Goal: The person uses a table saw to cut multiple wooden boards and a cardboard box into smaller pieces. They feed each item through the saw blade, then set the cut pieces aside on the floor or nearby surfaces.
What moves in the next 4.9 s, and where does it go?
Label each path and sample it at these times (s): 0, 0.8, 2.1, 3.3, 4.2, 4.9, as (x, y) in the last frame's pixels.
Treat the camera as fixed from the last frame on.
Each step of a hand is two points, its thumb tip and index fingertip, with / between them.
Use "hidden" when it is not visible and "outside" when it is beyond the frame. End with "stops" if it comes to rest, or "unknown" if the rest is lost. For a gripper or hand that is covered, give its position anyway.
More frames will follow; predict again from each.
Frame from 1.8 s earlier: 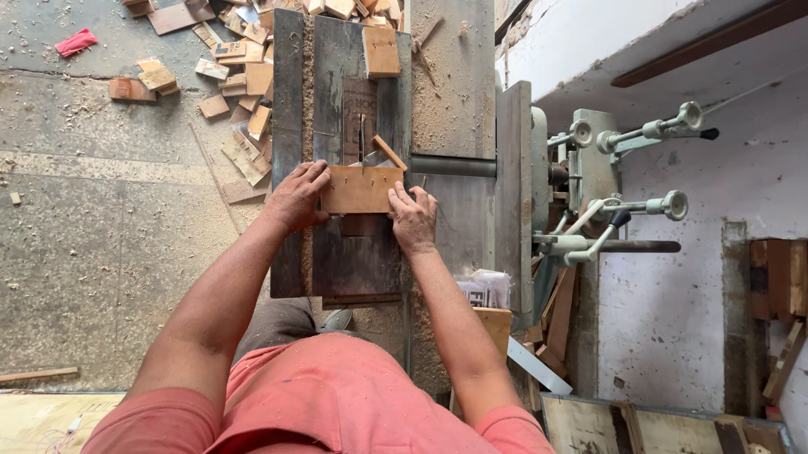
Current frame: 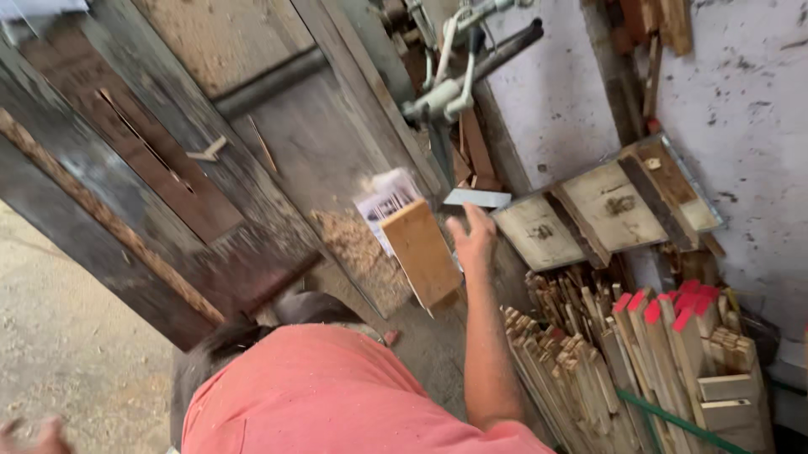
wooden board with white paper label: (420, 253) (411, 314) (206, 276) (157, 228) (92, 165) (128, 296)
right hand: (444, 218)/(462, 196) (421, 316)/(376, 263) (289, 245)/(274, 216) (248, 202)/(225, 176) (200, 146)/(174, 119) outside

